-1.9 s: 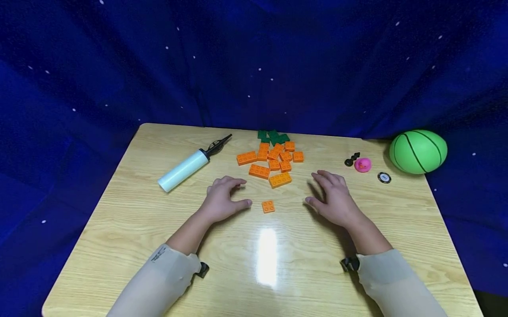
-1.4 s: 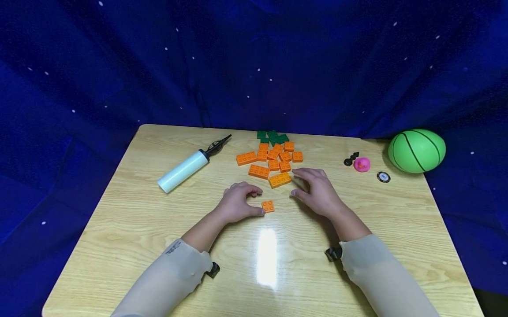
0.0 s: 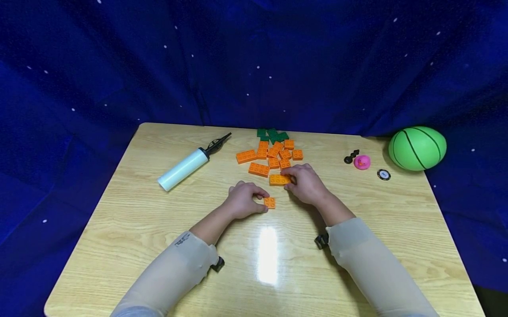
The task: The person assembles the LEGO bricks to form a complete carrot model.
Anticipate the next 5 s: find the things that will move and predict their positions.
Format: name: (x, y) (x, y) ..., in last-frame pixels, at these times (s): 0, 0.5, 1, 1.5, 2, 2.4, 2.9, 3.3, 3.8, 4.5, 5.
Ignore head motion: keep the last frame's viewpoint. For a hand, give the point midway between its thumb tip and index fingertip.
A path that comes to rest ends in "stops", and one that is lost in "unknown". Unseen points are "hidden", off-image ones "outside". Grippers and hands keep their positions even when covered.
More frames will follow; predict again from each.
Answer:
long yellow-orange brick: (280, 180) (282, 184) (281, 190) (275, 198) (272, 199) stops
right hand: (284, 178) (286, 182) (285, 189) (279, 197) (276, 198) stops

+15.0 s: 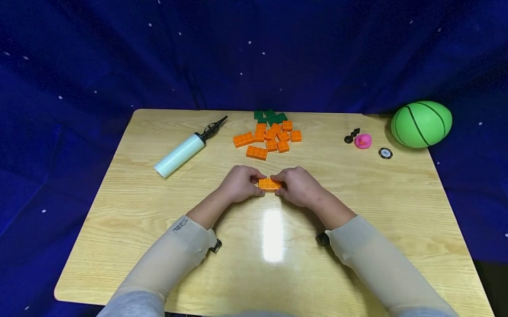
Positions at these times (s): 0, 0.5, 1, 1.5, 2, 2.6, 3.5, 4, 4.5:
right hand: (275, 183) (275, 183) (276, 182) (279, 168) (282, 158) (282, 151) (261, 151) (261, 154) (265, 156)

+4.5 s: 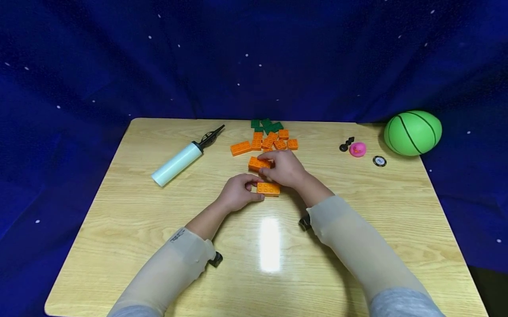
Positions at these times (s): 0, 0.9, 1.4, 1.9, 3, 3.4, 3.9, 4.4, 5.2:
long orange brick: (260, 165) (280, 173) (284, 179) stops
right hand: (262, 164) (280, 172) (284, 178) (283, 183) (281, 183) (281, 183) (284, 181) (283, 182) (290, 184)

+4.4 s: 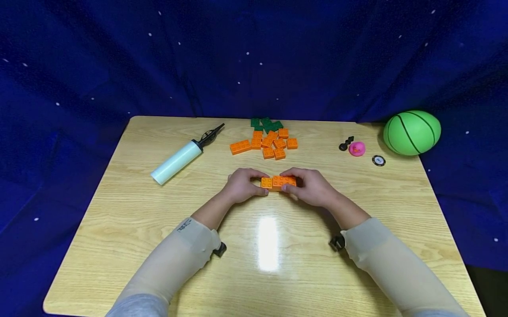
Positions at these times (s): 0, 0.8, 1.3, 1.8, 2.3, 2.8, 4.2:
long orange brick: (240, 147) (240, 147) (240, 147) (240, 147) (240, 147) (240, 148) (242, 158)
left hand: (271, 183) (267, 183) (251, 164) (242, 150) (242, 148) (243, 149) (244, 158)

